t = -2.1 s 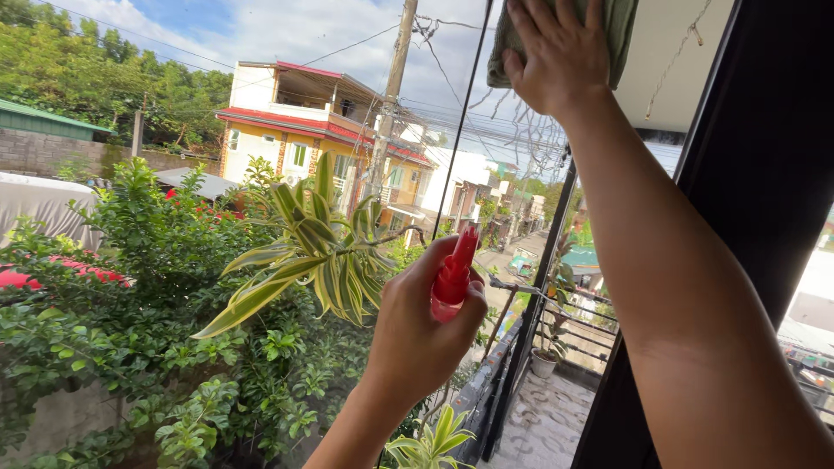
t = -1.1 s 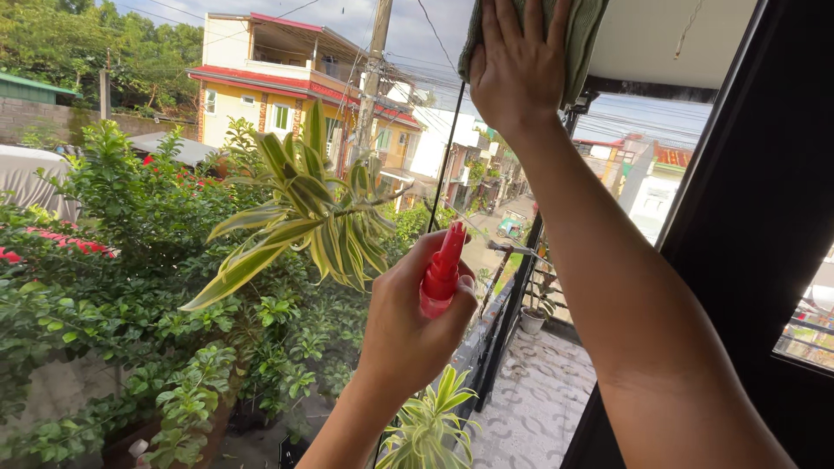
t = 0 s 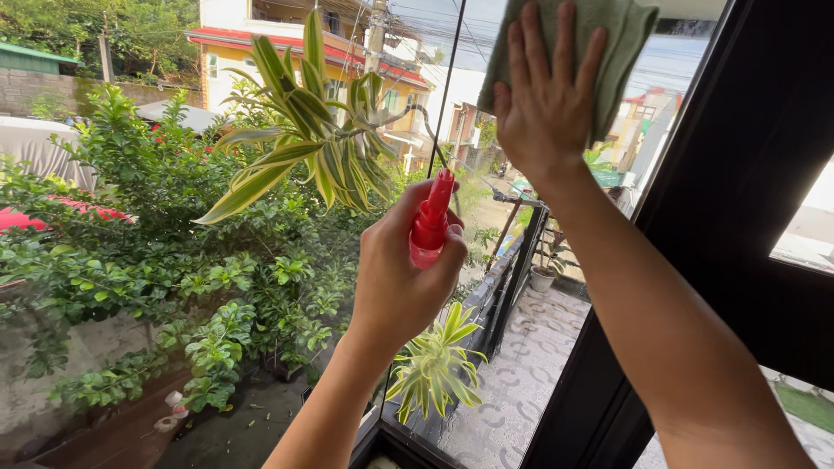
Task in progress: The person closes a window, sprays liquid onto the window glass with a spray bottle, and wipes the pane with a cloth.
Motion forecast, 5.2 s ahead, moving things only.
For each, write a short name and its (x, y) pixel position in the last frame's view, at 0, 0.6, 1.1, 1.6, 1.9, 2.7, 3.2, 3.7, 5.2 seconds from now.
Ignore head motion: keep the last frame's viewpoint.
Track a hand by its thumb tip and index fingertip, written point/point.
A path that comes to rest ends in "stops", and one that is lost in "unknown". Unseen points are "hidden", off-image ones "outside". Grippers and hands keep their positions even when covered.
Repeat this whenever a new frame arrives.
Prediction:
red spray bottle: (430, 224) (410, 261) (411, 275) (400, 292) (405, 297) (402, 319) (398, 327) (390, 368) (397, 421)
green cloth: (568, 63) (554, 91) (611, 141) (500, 145) (508, 164) (530, 227) (475, 231) (560, 290) (526, 349)
left hand: (454, 233)/(448, 189) (436, 271)/(432, 227) (437, 284)/(434, 237) (427, 299)/(423, 253) (431, 305)/(427, 262) (426, 326)/(423, 286) (423, 331)/(421, 292) (414, 367)/(413, 329) (420, 418)/(419, 383)
right hand: (497, 80)/(517, 17) (490, 135)/(492, 75) (542, 169)/(568, 111) (444, 176)/(451, 116) (458, 201)/(454, 146) (466, 243)/(478, 195) (432, 260)/(430, 214) (501, 314)/(514, 271) (468, 367)/(482, 323)

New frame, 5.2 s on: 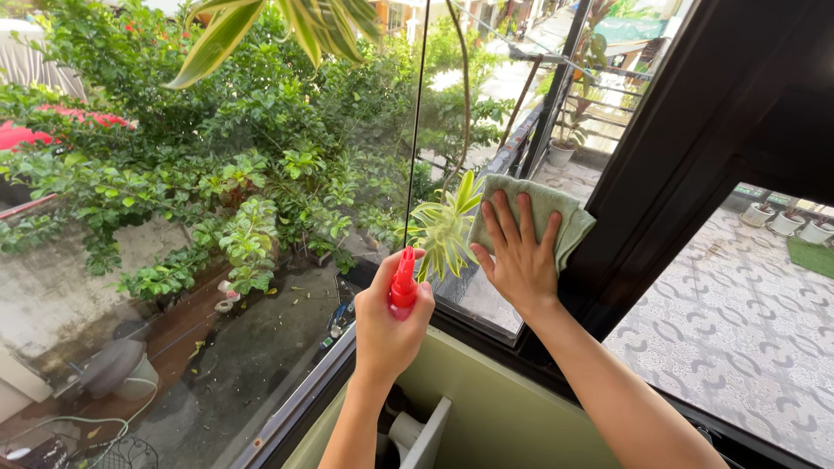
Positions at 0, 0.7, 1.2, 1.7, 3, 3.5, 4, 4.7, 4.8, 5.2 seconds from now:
red spray bottle: (403, 287) (398, 301) (412, 317) (380, 334) (429, 372) (412, 373) (383, 346) (394, 339) (396, 340) (392, 350)
green cloth: (530, 221) (454, 219) (525, 274) (460, 281) (518, 317) (434, 286) (438, 248) (494, 128) (468, 164) (442, 255)
left hand: (424, 283)/(420, 253) (419, 298)/(414, 268) (432, 311)/(428, 283) (401, 329)/(394, 301) (445, 370)/(441, 345) (428, 368)/(423, 344) (400, 341)/(394, 317) (412, 335)/(406, 309) (415, 337)/(408, 310) (411, 346)/(405, 321)
right hand: (473, 244)/(486, 201) (423, 249)/(416, 210) (504, 298)/(485, 263) (455, 302)/(428, 274) (514, 353)/(489, 320) (437, 325)/(415, 305) (435, 284)/(413, 271) (452, 170)/(437, 122) (441, 202)/(422, 162) (433, 291)/(411, 265)

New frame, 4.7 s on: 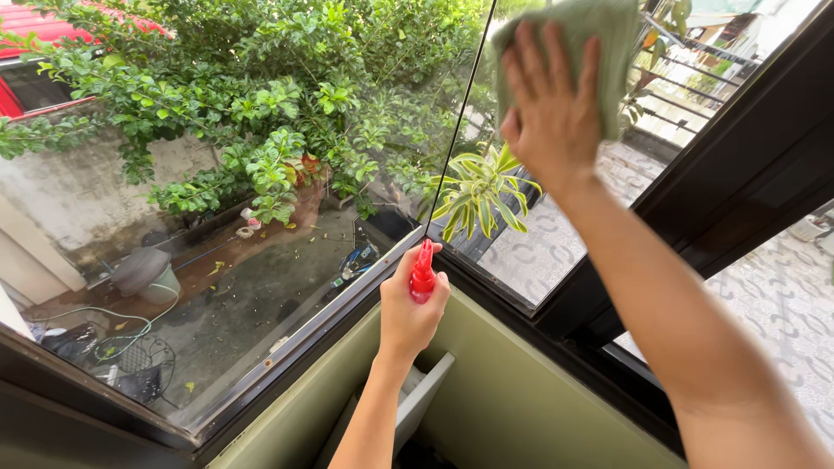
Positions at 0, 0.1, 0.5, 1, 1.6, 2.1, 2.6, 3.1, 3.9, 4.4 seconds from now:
red spray bottle: (422, 275) (423, 276) (418, 286) (435, 287) (474, 280) (470, 281) (471, 281) (472, 284) (504, 254) (566, 116)
green cloth: (568, 68) (528, 107) (476, 206) (500, 206) (596, 135) (525, 255) (592, 165) (594, 171) (552, 243) (689, 47)
left hand: (441, 275)/(439, 248) (443, 276)/(440, 249) (437, 285)/(435, 260) (455, 287)/(454, 260) (495, 282)/(495, 255) (493, 282)/(492, 257) (494, 284)/(493, 257) (495, 287)/(495, 259) (526, 257)/(527, 226) (597, 125)/(593, 80)
right hand: (510, 111)/(505, 52) (490, 147)/(479, 98) (461, 241)/(443, 211) (491, 243)/(465, 215) (543, 177)/(540, 124) (497, 293)/(489, 260) (554, 195)/(540, 156) (545, 199)/(541, 157) (527, 278)/(513, 241) (597, 84)/(634, 15)

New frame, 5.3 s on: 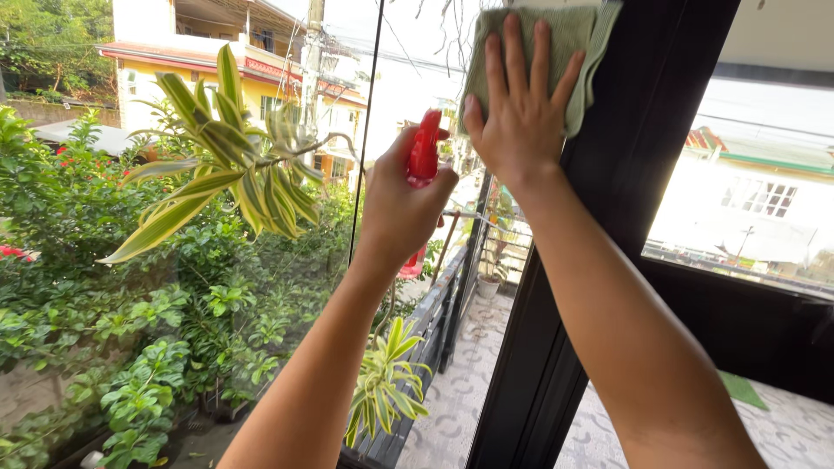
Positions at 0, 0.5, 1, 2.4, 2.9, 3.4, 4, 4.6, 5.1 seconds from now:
red spray bottle: (422, 167) (427, 116) (394, 131) (366, 75) (364, 90) (358, 132) (328, 260) (340, 384) (349, 461)
green cloth: (537, 68) outside (515, 6) outside outside (430, 30) (414, 168) (395, 323) (385, 372)
left hand: (448, 170)/(444, 134) (452, 125)/(446, 94) (421, 139)/(413, 107) (395, 80)/(386, 49) (393, 97)/(383, 60) (387, 134)/(375, 100) (351, 264)/(339, 230) (361, 385)/(352, 351) (367, 458)/(359, 427)
right hand: (471, 97)/(494, 35) outside (449, 13)/outside (410, 7)/outside outside (377, 16)/(398, 17) (361, 188)/(367, 142) (362, 350)/(353, 312) (360, 411)/(344, 371)

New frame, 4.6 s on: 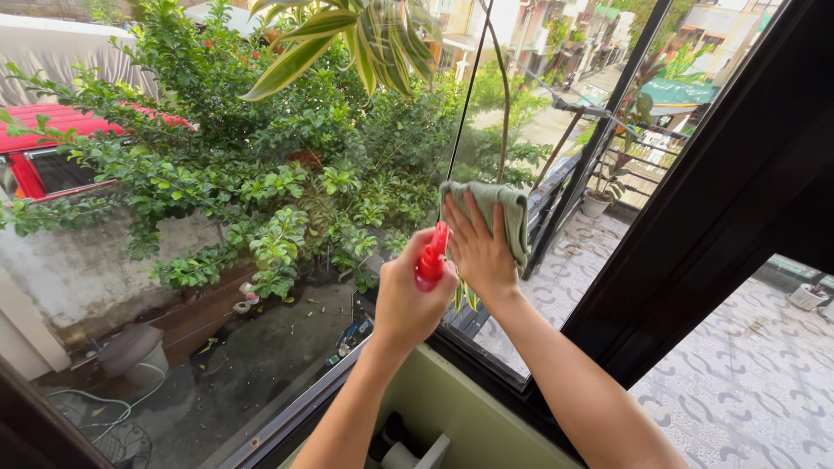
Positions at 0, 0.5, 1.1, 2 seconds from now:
red spray bottle: (430, 262) (431, 331) (439, 351) (474, 189)
green cloth: (486, 221) (469, 268) (468, 300) (566, 74)
left hand: (449, 266)/(444, 234) (448, 332)/(442, 305) (457, 350)/(450, 325) (497, 194)/(492, 157)
right hand: (450, 243)/(445, 204) (442, 298)/(431, 260) (454, 340)/(435, 313) (511, 131)/(504, 80)

